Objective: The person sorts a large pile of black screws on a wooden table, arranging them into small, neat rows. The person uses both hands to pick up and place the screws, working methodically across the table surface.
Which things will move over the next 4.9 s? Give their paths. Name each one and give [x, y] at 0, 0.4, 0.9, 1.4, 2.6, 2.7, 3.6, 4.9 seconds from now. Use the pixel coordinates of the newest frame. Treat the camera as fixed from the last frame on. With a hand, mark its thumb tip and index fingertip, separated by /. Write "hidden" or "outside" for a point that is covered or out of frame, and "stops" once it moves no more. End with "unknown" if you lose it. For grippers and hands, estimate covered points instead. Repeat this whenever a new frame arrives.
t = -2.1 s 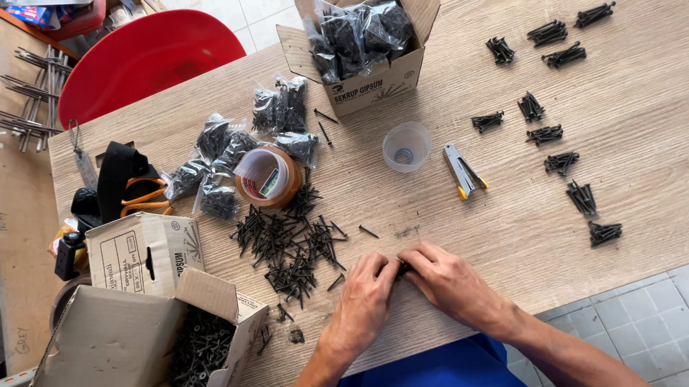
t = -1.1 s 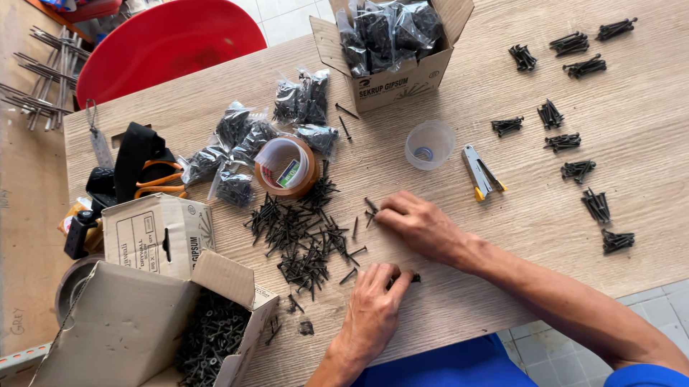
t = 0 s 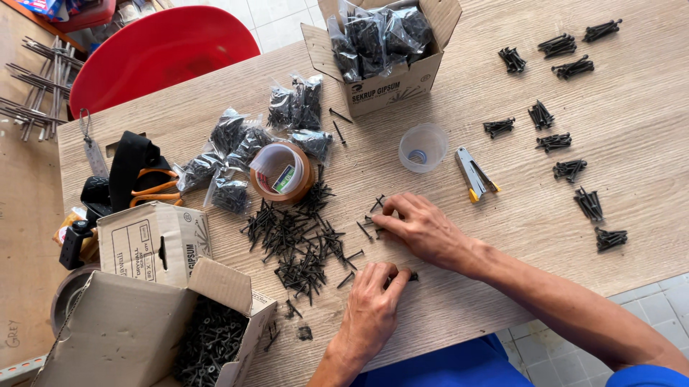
small bunch of black screws: [407, 276] [407, 276] [408, 276] [404, 274] [507, 158] [508, 155] stops
left hand: [388, 290]/[407, 272] [388, 289]/[408, 272] [390, 289]/[409, 272] [398, 280]/[389, 252] [499, 245]/[499, 223] [497, 246]/[496, 221] [409, 269]/[397, 245] [354, 280]/[345, 275]
right hand: [380, 234]/[374, 219] [396, 243]/[397, 220] [396, 231]/[402, 225] [402, 263]/[398, 257] [504, 164]/[516, 154] [504, 159]/[520, 160] [496, 162]/[516, 142] [371, 252]/[366, 239]

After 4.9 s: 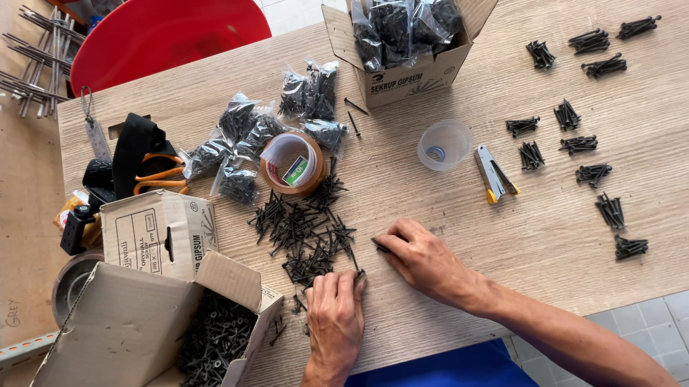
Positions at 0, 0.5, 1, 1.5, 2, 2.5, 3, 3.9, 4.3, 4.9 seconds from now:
small bunch of black screws: [382, 246] [395, 270] [400, 277] [403, 276] [405, 276] [405, 276] [406, 276] [405, 277] [406, 277] [406, 268]
left hand: [364, 281]/[355, 275] [383, 271]/[387, 253] [396, 279]/[402, 273] [399, 283]/[403, 273] [398, 281]/[404, 274] [399, 282]/[405, 274] [398, 282]/[404, 274] [395, 282]/[404, 275] [396, 282]/[405, 274] [405, 278]/[396, 256]
right hand: [382, 253]/[377, 239] [404, 266]/[394, 249] [348, 245]/[336, 226] [403, 234]/[398, 213] [395, 235]/[390, 215] [422, 237]/[414, 222] [408, 240]/[399, 228] [414, 234]/[377, 230] [414, 234]/[414, 228] [420, 261]/[404, 255]

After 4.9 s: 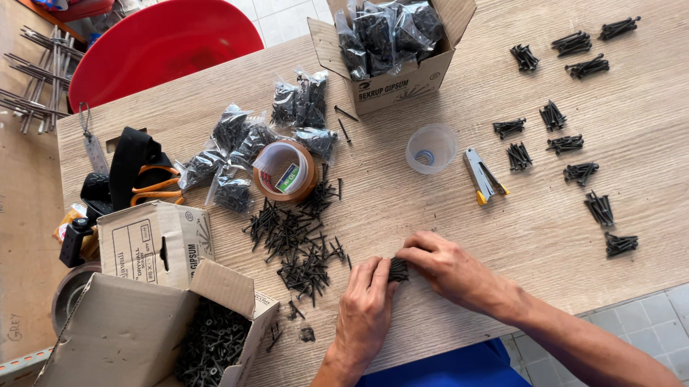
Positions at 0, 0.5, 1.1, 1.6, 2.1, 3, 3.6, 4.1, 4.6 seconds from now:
small bunch of black screws: [397, 270] [399, 275] [396, 276] [414, 273] [532, 199] [535, 193] stops
left hand: [397, 280]/[388, 258] [396, 282]/[395, 261] [391, 287]/[386, 253] [413, 288]/[408, 254] [513, 268]/[517, 245] [454, 270]/[448, 254] [330, 265]/[320, 250] [372, 270]/[358, 247] [398, 271]/[385, 237]
right hand: [412, 263]/[395, 257] [409, 278]/[396, 263] [400, 286]/[395, 266] [422, 282]/[416, 266] [533, 211]/[530, 190] [483, 231]/[474, 216] [330, 213]/[314, 204] [384, 229]/[378, 227] [414, 239]/[407, 224]

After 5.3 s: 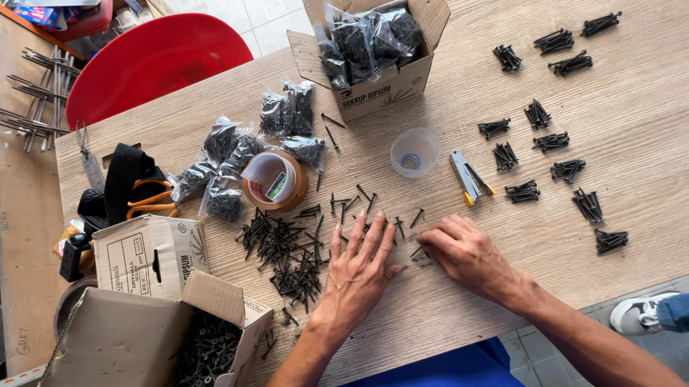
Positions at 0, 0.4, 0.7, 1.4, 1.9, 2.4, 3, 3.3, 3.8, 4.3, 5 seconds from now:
small bunch of black screws: [422, 252] [422, 253] [420, 254] [420, 255] [417, 250] [402, 261] [401, 281] [400, 289] stops
left hand: [401, 268]/[392, 226] [410, 256]/[394, 215] [399, 244]/[387, 215] [382, 228]/[386, 229] [374, 232]/[376, 232] [371, 227]/[370, 228] [377, 256]/[385, 250] [378, 260]/[387, 247] [392, 290]/[399, 281] stops
right hand: [422, 246]/[421, 241] [420, 247]/[421, 241] [421, 242]/[421, 228] [422, 253]/[420, 247] [423, 252]/[418, 239] [400, 254]/[401, 254] [413, 285]/[401, 279] [401, 293]/[398, 278] [397, 235]/[396, 234] [375, 236]/[372, 230] [386, 235]/[387, 224]

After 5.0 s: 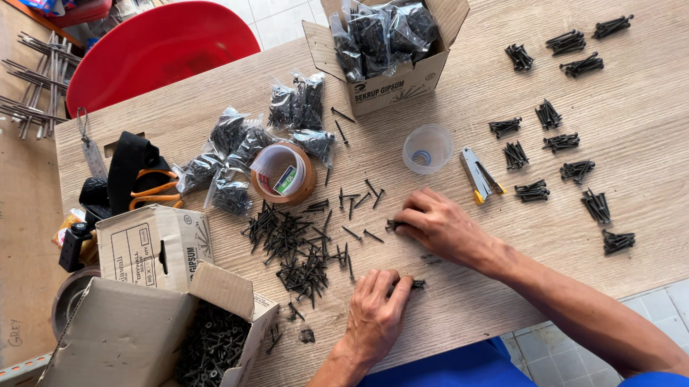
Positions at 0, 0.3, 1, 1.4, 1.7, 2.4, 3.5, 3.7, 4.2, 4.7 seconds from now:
small bunch of black screws: [412, 284] [410, 281] [438, 273] [541, 229] [545, 226] stops
left hand: [402, 285]/[409, 278] [413, 286]/[396, 257] [431, 286]/[432, 263] [515, 294]/[510, 268] [506, 291]/[500, 266] [426, 271]/[414, 251] [345, 214]/[337, 203] [349, 205]/[346, 198] [359, 209]/[357, 206] [349, 224]/[349, 215]
right hand: [396, 230]/[397, 220] [404, 264]/[402, 252] [456, 280]/[443, 266] [535, 233]/[548, 223] [535, 229]/[555, 218] [465, 251]/[467, 231] [386, 200]/[380, 197] [393, 203]/[388, 202] [389, 210]/[385, 215] [375, 219]/[373, 219]

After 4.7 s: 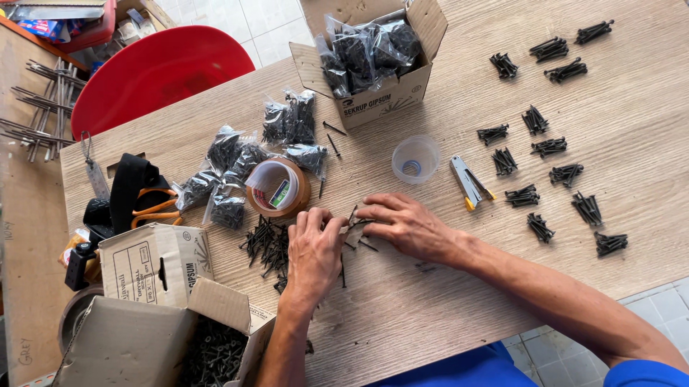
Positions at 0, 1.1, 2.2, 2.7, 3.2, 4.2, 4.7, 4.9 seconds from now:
small bunch of black screws: [353, 223] [410, 257] [397, 291] [396, 292] [396, 292] [393, 281] [416, 285] [469, 261]
left hand: [345, 234]/[344, 226] [393, 259]/[400, 250] [385, 294]/[392, 282] [386, 294]/[391, 283] [385, 294]/[392, 285] [395, 291]/[377, 266] [399, 292]/[409, 272] [442, 286]/[444, 263]
right hand: [369, 230]/[367, 230] [417, 260]/[406, 249] [358, 234]/[354, 228] [354, 226]/[320, 226] [338, 237]/[332, 234] [399, 300]/[387, 266] [422, 294]/[417, 277] [473, 271]/[474, 251]

